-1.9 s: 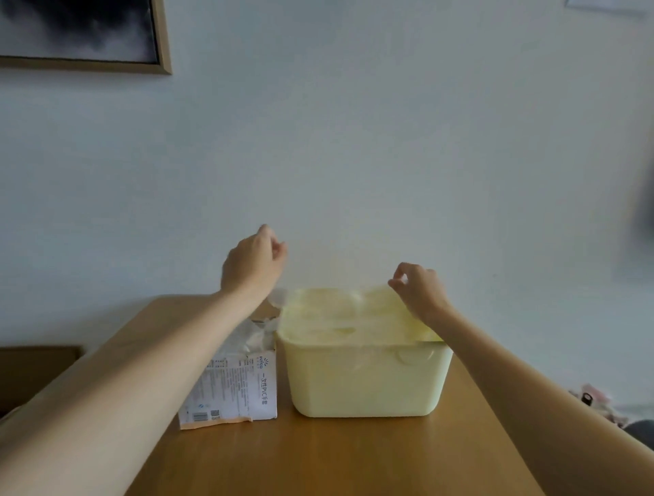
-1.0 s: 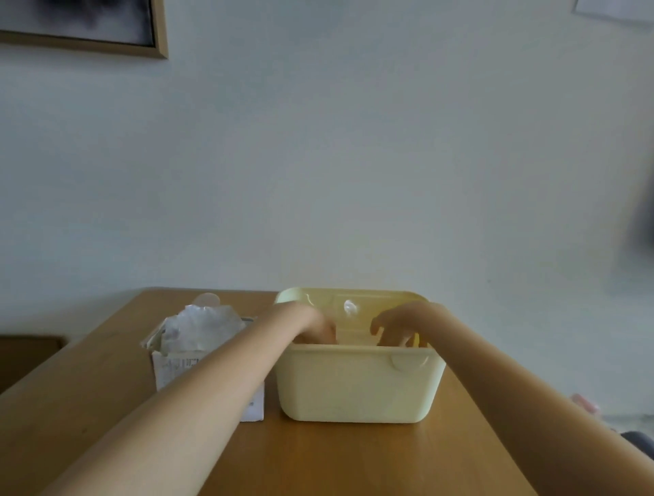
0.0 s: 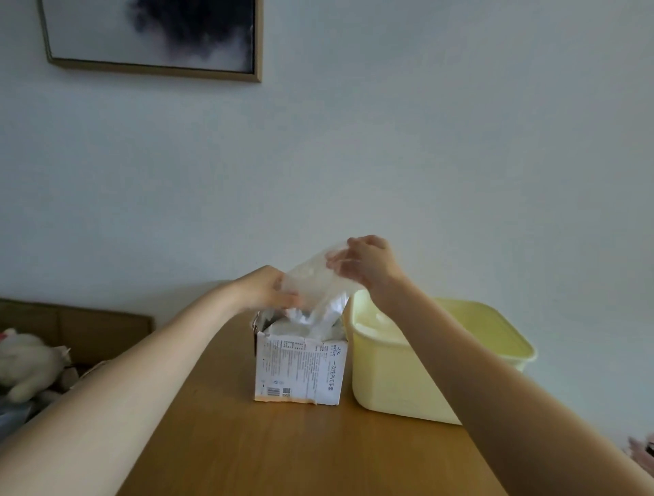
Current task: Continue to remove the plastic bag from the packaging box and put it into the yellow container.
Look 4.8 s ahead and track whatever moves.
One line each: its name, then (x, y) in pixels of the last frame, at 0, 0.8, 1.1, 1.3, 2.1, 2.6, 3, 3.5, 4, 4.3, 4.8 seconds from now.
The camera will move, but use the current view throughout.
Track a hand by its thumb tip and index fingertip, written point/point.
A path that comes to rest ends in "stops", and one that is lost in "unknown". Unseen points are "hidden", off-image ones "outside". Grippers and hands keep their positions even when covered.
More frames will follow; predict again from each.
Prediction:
clear plastic glove: (317, 286) (384, 281) (368, 274) (384, 280) (410, 329) (399, 330) hidden hidden hidden hidden hidden
clear plastic glove: hidden hidden hidden hidden hidden hidden hidden hidden (316, 317) (313, 324) (319, 285)
left hand: (300, 303)/(297, 306) (375, 264)/(366, 268) (349, 229)/(344, 239) (345, 234)/(333, 241) (389, 344)/(394, 322) (394, 326)/(397, 312) (305, 301)/(312, 304) (316, 291)/(317, 276) (323, 308)/(316, 315) (317, 319)/(317, 319) (311, 339)/(297, 338)
right hand: (350, 242)/(349, 243) (374, 220)/(381, 232) (404, 219)/(404, 231) (432, 240)/(434, 247) (429, 321)/(430, 305) (415, 321)/(414, 312) (326, 312)/(338, 313) (321, 303)/(315, 294) (316, 285)/(317, 291) (303, 313)/(315, 314) (361, 216)/(356, 216)

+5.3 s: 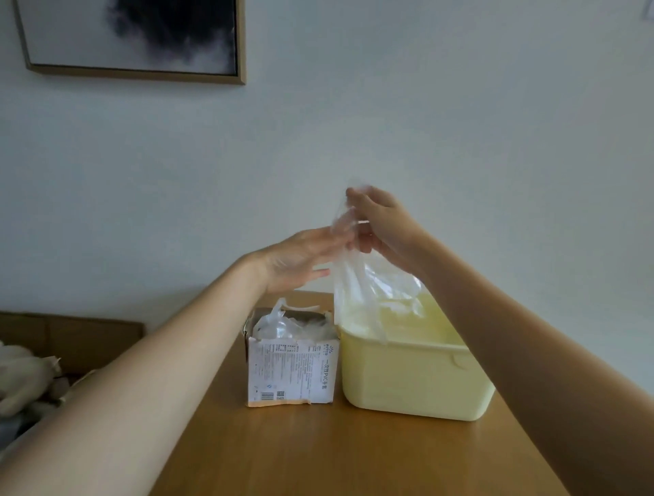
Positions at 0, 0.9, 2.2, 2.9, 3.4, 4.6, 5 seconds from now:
clear plastic glove: (360, 271) (393, 301) (390, 321) hidden hidden hidden hidden
clear plastic glove: hidden hidden (281, 326) (309, 317) (335, 278) (391, 276) (396, 320)
white cardboard glove box: (292, 365) (292, 365) (292, 365) (292, 367) (308, 362) stops
left hand: (361, 234)/(370, 233) (357, 260)/(346, 262) (309, 317)/(322, 323) (300, 334)/(298, 323) (309, 245)/(321, 247) (353, 283)/(368, 285) (415, 262)/(423, 257)
right hand: (347, 192)/(349, 206) (419, 269)/(428, 274) (334, 310)/(328, 306) (300, 300)/(309, 302) (362, 242)/(366, 244) (410, 226)/(400, 235) (445, 313)/(440, 319)

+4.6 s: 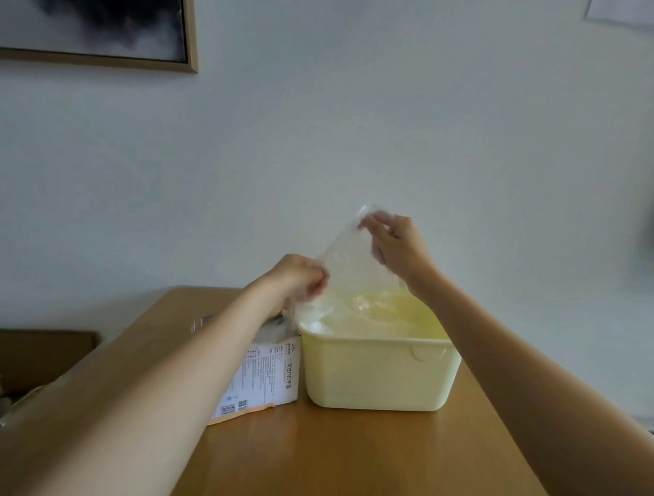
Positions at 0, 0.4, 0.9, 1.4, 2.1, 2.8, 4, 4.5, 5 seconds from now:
clear plastic glove: (349, 271) (360, 315) (369, 326) (346, 317) hidden hidden hidden hidden hidden
clear plastic glove: hidden hidden hidden hidden (260, 326) (252, 322) (252, 302) (283, 247) (335, 306)
white cardboard glove box: (261, 373) (261, 373) (261, 373) (261, 373) (241, 366) (251, 365) (228, 369) (239, 365) (239, 365)
left hand: (313, 280)/(327, 281) (374, 256)/(382, 251) (349, 350)/(355, 351) (298, 300)/(307, 298) (254, 335)/(250, 326) (239, 317)/(241, 319) (234, 325)/(229, 326) (248, 238)/(251, 244) (342, 254)/(340, 271)
right hand: (368, 219)/(357, 229) (408, 306)/(403, 311) (388, 331)/(378, 315) (321, 282)/(314, 287) (265, 315)/(263, 317) (275, 306)/(257, 306) (287, 264)/(282, 271) (351, 221)/(341, 223) (328, 227)/(331, 229)

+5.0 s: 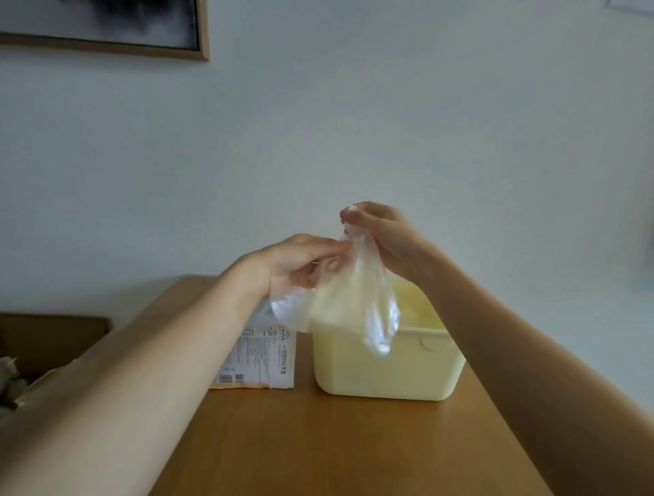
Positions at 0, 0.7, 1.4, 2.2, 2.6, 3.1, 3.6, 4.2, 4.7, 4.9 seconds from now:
clear plastic glove: (347, 295) (337, 239) (386, 300) (376, 313) (344, 310) hidden hidden hidden hidden hidden
clear plastic glove: hidden hidden hidden hidden (254, 309) (241, 311) (245, 311) (326, 271) (327, 294) (332, 295)
left hand: (354, 243)/(351, 260) (308, 231)/(300, 230) (353, 321)/(357, 305) (347, 322)/(347, 312) (268, 280)/(282, 282) (240, 311)/(233, 307) (237, 307)/(247, 300) (250, 248)/(259, 245) (342, 244)/(348, 255) (335, 255)/(327, 259)
right hand: (341, 216)/(344, 219) (375, 239)/(390, 247) (430, 292)/(426, 292) (397, 335)/(393, 319) (285, 289)/(283, 288) (239, 306)/(241, 318) (238, 305)/(240, 323) (334, 207)/(349, 214) (350, 230)/(349, 231) (355, 232)/(358, 233)

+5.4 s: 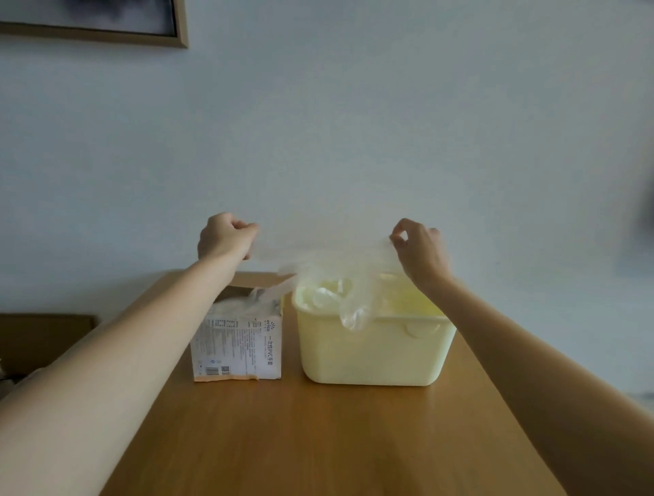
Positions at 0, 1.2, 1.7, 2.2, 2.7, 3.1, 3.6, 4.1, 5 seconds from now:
clear plastic glove: (332, 268) (364, 305) (365, 306) (363, 303) hidden hidden hidden hidden hidden
clear plastic glove: hidden hidden hidden hidden (257, 302) (260, 301) (240, 299) (222, 284) (310, 223)
left hand: (253, 223)/(249, 231) (350, 316)/(352, 304) (327, 324)/(323, 329) (335, 310)/(347, 312) (250, 294)/(243, 296) (252, 288)/(245, 297) (247, 277)/(228, 281) (238, 238)/(226, 246) (253, 177)/(248, 179)
right hand: (395, 233)/(393, 234) (384, 322)/(382, 315) (367, 296)/(366, 290) (401, 324)/(373, 313) (271, 282)/(268, 285) (271, 279)/(262, 282) (268, 268)/(251, 275) (234, 308)/(225, 321) (325, 213)/(325, 211)

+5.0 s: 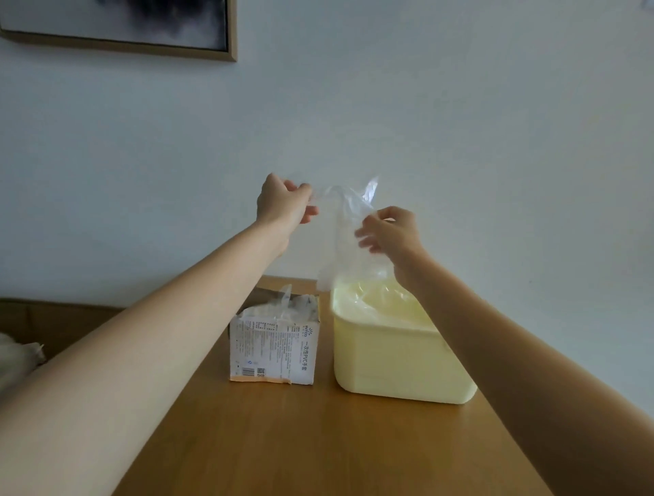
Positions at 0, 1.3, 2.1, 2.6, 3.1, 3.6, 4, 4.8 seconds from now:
clear plastic glove: (353, 233) (382, 267) (380, 281) (394, 290) (398, 302) (402, 315) (400, 319) hidden
left hand: (301, 186)/(296, 188) (365, 248)/(351, 255) (368, 253)/(360, 258) (424, 242)/(400, 201) (393, 275)/(377, 254) (372, 329)/(386, 322) (374, 328)/(382, 330) (281, 291)/(275, 301)
right hand: (368, 224)/(369, 222) (410, 226)/(413, 248) (395, 230)/(405, 240) (419, 241)/(422, 248) (444, 265)/(444, 272) (405, 287)/(404, 270) (429, 334)/(437, 335) (261, 304)/(293, 305)

